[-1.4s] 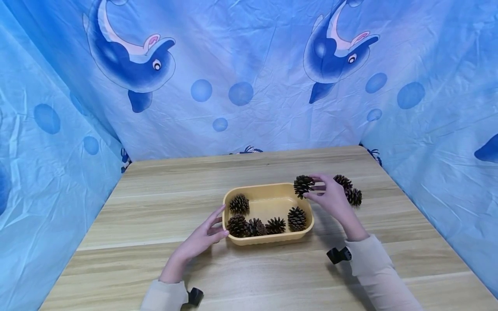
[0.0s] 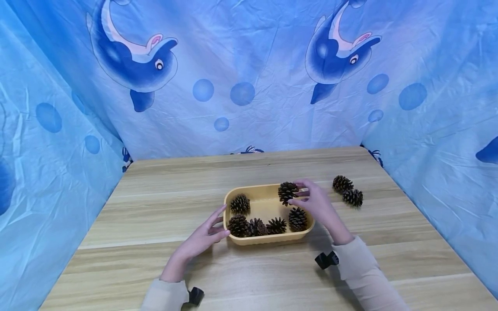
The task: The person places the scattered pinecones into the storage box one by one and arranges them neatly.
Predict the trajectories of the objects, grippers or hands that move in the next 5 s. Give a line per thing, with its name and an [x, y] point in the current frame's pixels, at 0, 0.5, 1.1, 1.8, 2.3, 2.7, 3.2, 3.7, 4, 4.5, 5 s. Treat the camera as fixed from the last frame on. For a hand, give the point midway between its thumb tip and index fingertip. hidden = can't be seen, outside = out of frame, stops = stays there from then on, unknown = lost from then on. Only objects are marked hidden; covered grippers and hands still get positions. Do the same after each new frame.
brown pinecone: [288, 193] [282, 197] [272, 202] [262, 206] stops
right hand: [287, 192] [281, 197] [270, 201] [258, 206] [255, 206] [255, 206] [260, 201] [275, 193] [287, 188] [304, 188] [320, 190]

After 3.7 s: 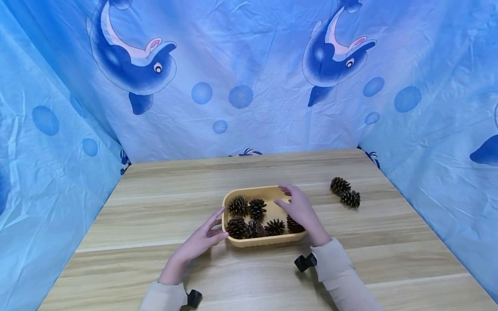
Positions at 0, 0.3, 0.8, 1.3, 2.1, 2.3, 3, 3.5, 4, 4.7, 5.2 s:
brown pinecone: [350, 199] [350, 199] [350, 199] [350, 199] [350, 199] [351, 197] [352, 198] [350, 198] [353, 196] [344, 188] [324, 188]
right hand: [273, 194] [285, 189] [302, 189] [318, 191] [344, 190] [348, 191] [354, 199] [354, 201] [357, 199] [347, 190] [328, 189]

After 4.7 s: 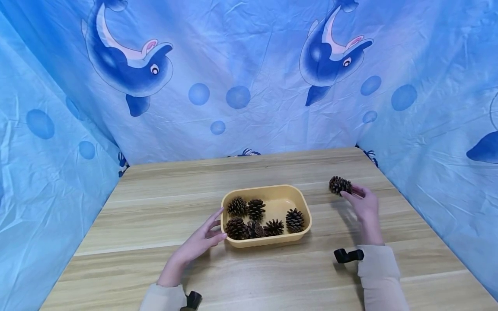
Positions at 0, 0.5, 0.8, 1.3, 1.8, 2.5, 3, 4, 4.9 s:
brown pinecone: [342, 187] [322, 188] [310, 189] [297, 192] [286, 196] [276, 199] [274, 199] stops
right hand: [345, 189] [326, 189] [315, 190] [300, 193] [288, 198] [278, 201] [276, 202] [274, 203] [285, 197]

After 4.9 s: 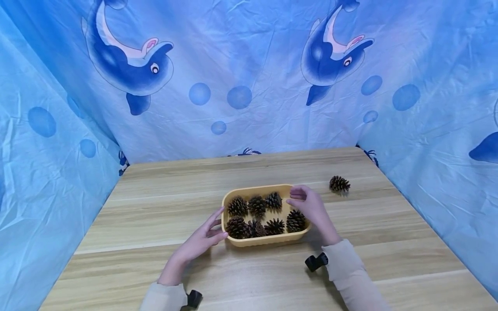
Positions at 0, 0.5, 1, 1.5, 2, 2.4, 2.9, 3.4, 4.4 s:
brown pinecone: [339, 184] [339, 184] [339, 184] [339, 184] [339, 184] [340, 185] [338, 185] [336, 184] [310, 184]
right hand: [286, 196] [302, 189] [318, 188] [334, 195] [348, 190] [346, 187] [343, 188] [341, 186] [317, 183]

